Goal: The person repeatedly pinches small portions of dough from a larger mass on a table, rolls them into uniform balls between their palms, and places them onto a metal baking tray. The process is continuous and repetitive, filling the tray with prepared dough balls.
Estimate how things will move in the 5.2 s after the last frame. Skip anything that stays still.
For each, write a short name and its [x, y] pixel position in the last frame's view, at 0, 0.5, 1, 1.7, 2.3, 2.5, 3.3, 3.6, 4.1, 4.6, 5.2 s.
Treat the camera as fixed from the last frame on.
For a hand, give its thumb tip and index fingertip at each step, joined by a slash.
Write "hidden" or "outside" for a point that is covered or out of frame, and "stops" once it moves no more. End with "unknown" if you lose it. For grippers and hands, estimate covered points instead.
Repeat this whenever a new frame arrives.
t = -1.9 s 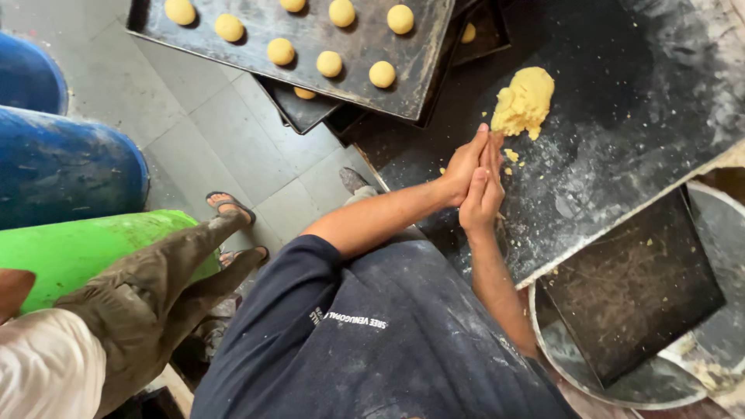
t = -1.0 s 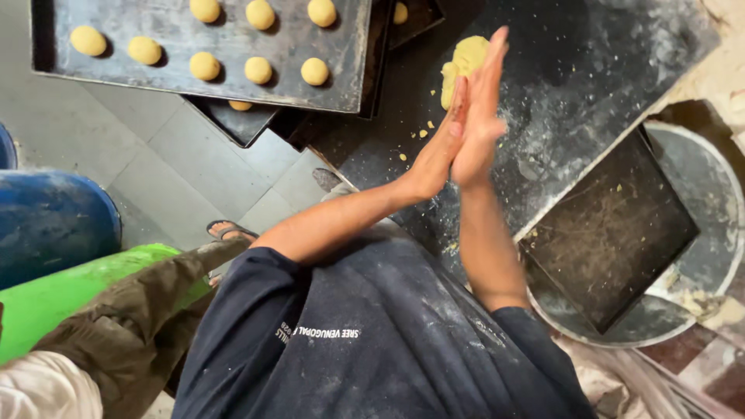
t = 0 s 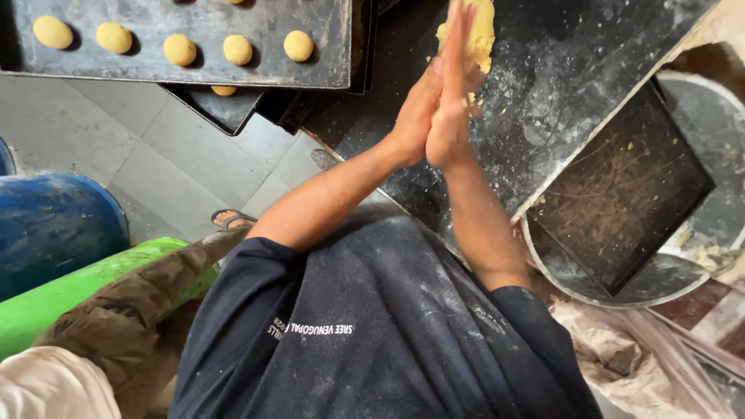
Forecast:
yellow dough ball: hidden hidden hidden hidden [418, 137] [349, 123] [98, 73] [66, 18] outside outside outside
left hand: [427, 58]/[454, 41] [444, 53]/[445, 46] [418, 38]/[429, 65] [412, 64]/[417, 19] [428, 117]/[386, 29] [357, 126]/[334, 28] [38, 74]/outside [2, 8]/outside outside outside [297, 130]/[311, 115]
right hand: [465, 111]/[458, 28] [489, 73]/[475, 36] [465, 66]/[470, 42] [466, 99]/[451, 51] [430, 143]/[420, 30] [392, 155]/[371, 13] [50, 73]/outside outside outside outside [506, 98]/[529, 84]

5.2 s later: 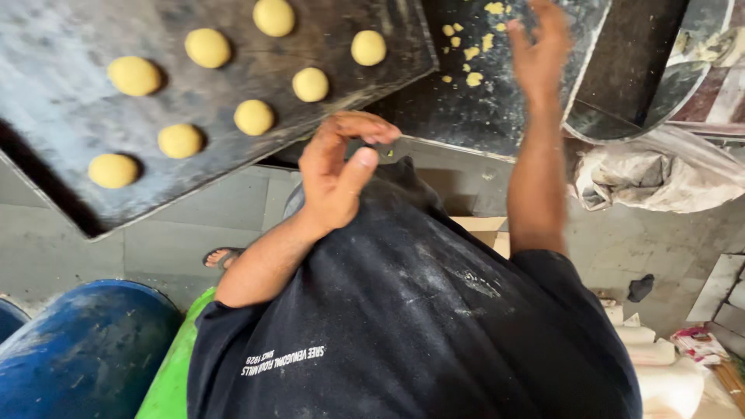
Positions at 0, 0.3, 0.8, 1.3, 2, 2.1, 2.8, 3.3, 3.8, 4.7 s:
yellow dough ball: hidden hidden [499, 66] [487, 22] [498, 44] [500, 48] [495, 74] [481, 84] [470, 93] hidden
left hand: [368, 151]/[374, 130] [471, 127]/[475, 118] [458, 98]/[461, 92] [447, 99]/[450, 94] [447, 94]/[451, 89] [446, 94]/[450, 90] [450, 71]/[470, 75] [465, 58]/[463, 94] [472, 56]/[487, 64] [481, 40]/[473, 81]
right hand: [511, 21]/outside [493, 55]/[506, 32] [509, 81]/[497, 68] [495, 26]/[486, 7] [491, 71]/[481, 67] [502, 67]/[494, 61] [508, 67]/[499, 57] unknown

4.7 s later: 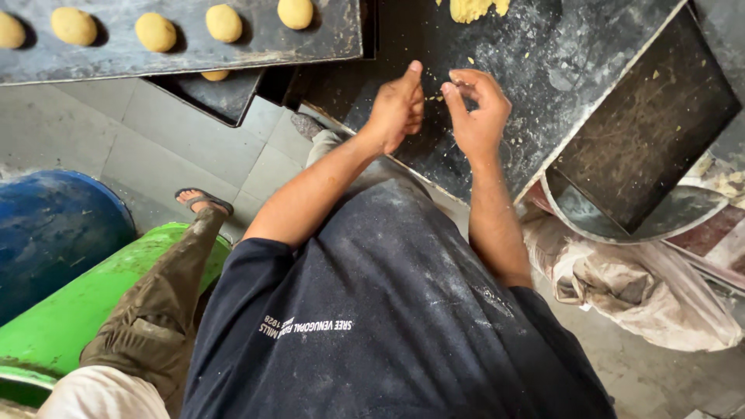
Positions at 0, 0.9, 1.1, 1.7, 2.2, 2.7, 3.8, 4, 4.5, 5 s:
yellow dough ball: hidden [401, 140] hidden hidden hidden hidden hidden [243, 159] outside outside
left hand: [413, 62]/[404, 101] [430, 72]/outside [430, 78]/[434, 6] [450, 77]/[468, 51] [421, 48]/[435, 65] [422, 46]/[431, 62] [423, 147]/outside [324, 145]/outside [30, 122]/outside outside
right hand: [451, 86]/[458, 74] [459, 115]/[440, 6] [445, 126]/[446, 13] [451, 141]/[474, 32] [421, 104]/[420, 93] [473, 57]/[475, 40] [408, 149]/[448, 13] [302, 127]/outside [35, 87]/outside outside

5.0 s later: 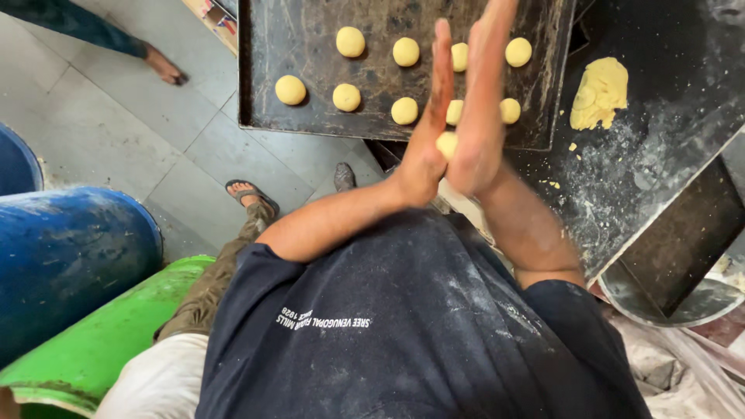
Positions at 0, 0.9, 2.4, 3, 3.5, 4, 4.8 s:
yellow dough ball: [447, 145] [405, 131] [417, 35] [369, 29] stops
left hand: [409, 126]/[431, 36] [376, 112]/[398, 33] [307, 131]/[301, 61] [400, 94]/[437, 68] [677, 193]/[672, 184] [638, 183]/[637, 180] [624, 141]/[624, 158]
right hand: [444, 173]/[474, 47] [372, 127]/[447, 17] [421, 56]/[418, 21] [671, 79]/[677, 79] unknown

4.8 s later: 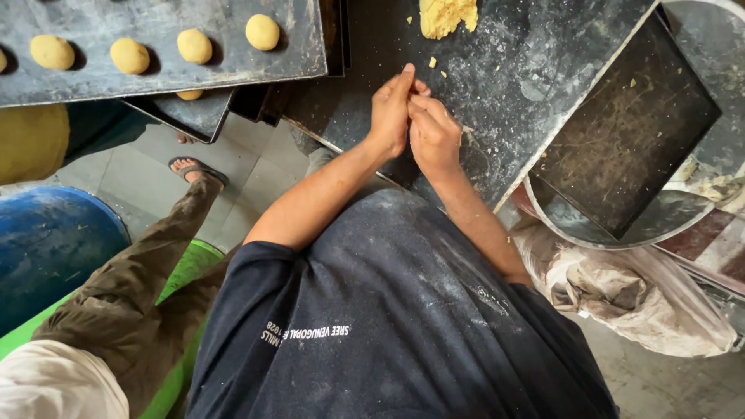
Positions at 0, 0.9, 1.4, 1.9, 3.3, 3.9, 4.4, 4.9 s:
yellow dough ball: hidden hidden hidden hidden hidden [417, 165] [351, 172] hidden
left hand: [407, 65]/[417, 85] [408, 63]/[423, 32] [421, 96]/[410, 23] [426, 94]/[426, 28] [431, 79]/[432, 24] [410, 160]/[391, 46] [327, 184]/[317, 41] [220, 139]/[229, 24]
right hand: [414, 107]/[409, 97] [432, 113]/[409, 44] [446, 132]/[424, 23] [449, 123]/[461, 27] [469, 111]/[459, 33] [442, 149]/[450, 18] [343, 159]/[407, 25] [235, 187]/[238, 24]

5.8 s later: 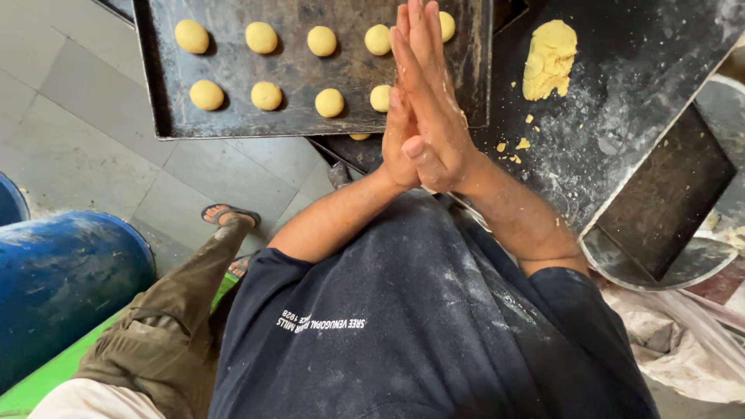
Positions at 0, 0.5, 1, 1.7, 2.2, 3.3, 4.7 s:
small yellow dough piece: hidden hidden hidden hidden [615, 89] hidden [609, 134]
left hand: [390, 95]/[400, 31] [340, 63]/[389, 9] [347, 96]/[378, 46] [556, 132]/[565, 134] [555, 123]/[560, 120] [622, 104]/[619, 69] [611, 97]/[614, 88]
right hand: [422, 146]/[409, 30] [409, 132]/[406, 93] unknown

